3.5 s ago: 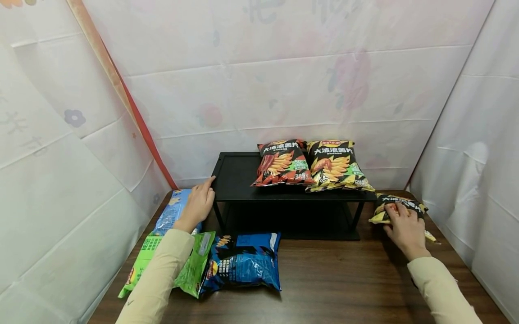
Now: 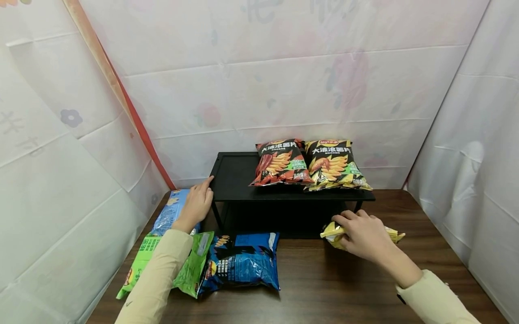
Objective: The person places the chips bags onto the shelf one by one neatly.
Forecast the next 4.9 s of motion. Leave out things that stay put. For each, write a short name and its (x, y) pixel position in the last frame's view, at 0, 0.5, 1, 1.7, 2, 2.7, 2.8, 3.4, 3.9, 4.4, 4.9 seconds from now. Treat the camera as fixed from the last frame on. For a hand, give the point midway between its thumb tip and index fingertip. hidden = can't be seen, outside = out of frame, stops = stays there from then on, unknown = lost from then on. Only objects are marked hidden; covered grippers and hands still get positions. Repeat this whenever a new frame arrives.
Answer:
yellow and black chips bag: (360, 235) (342, 231) (333, 225) (327, 220) (328, 219) (328, 217) stops
right hand: (332, 228) (317, 227) (311, 228) (307, 229) (312, 229) (308, 225) (307, 225) unknown

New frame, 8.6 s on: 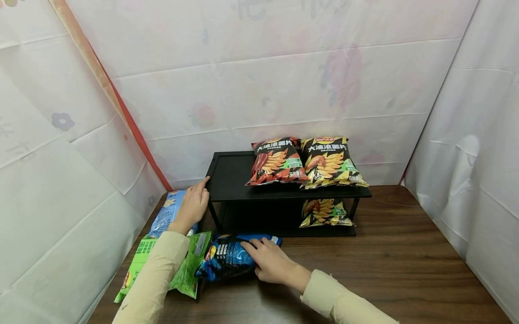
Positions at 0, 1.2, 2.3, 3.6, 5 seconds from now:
dark blue and black chips bag: (237, 256) (237, 252) (241, 252) (245, 248) (250, 252)
right hand: (240, 256) (241, 246) (241, 238) (240, 241) (249, 239)

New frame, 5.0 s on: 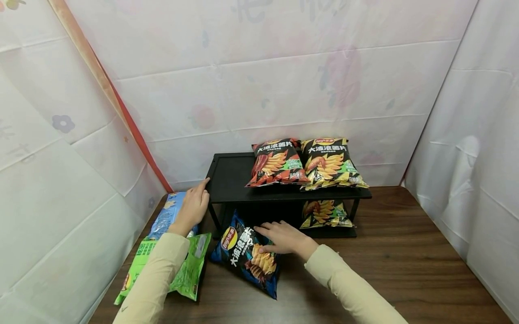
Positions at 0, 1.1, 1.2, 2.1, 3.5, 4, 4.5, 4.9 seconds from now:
dark blue and black chips bag: (250, 254) (250, 253) (250, 253) (251, 253) (255, 242) (263, 227) (280, 218) (288, 214)
right hand: (249, 240) (257, 257) (258, 259) (253, 260) (250, 250) (257, 233) (266, 217) (270, 209)

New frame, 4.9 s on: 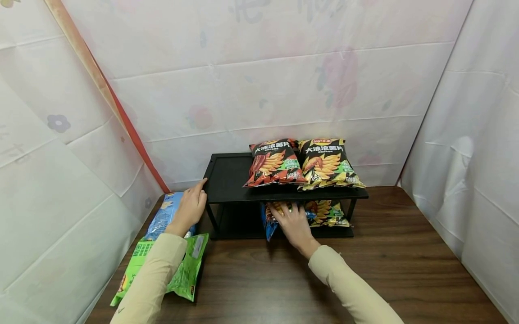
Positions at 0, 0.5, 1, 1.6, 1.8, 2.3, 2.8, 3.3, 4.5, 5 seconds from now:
right hand: (267, 210) (273, 209) (271, 211) (264, 216) (264, 216) (265, 217) (267, 214) (274, 216) (297, 195) (326, 175)

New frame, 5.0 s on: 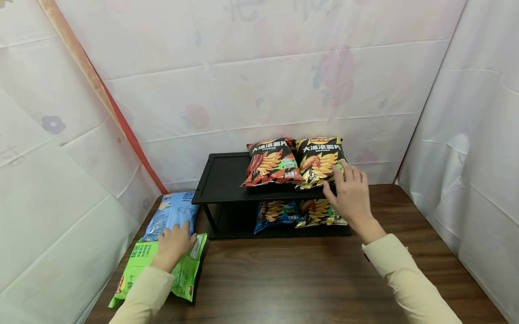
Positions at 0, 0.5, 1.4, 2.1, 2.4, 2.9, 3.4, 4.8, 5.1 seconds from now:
green chips bag: (158, 268) (158, 268) (158, 269) (158, 268) (159, 267) (162, 260) (165, 255) stops
left hand: (184, 230) (187, 244) (190, 250) (186, 250) (184, 247) (182, 240) (186, 236) (192, 233) (191, 231)
right hand: (323, 174) (345, 173) (345, 182) stops

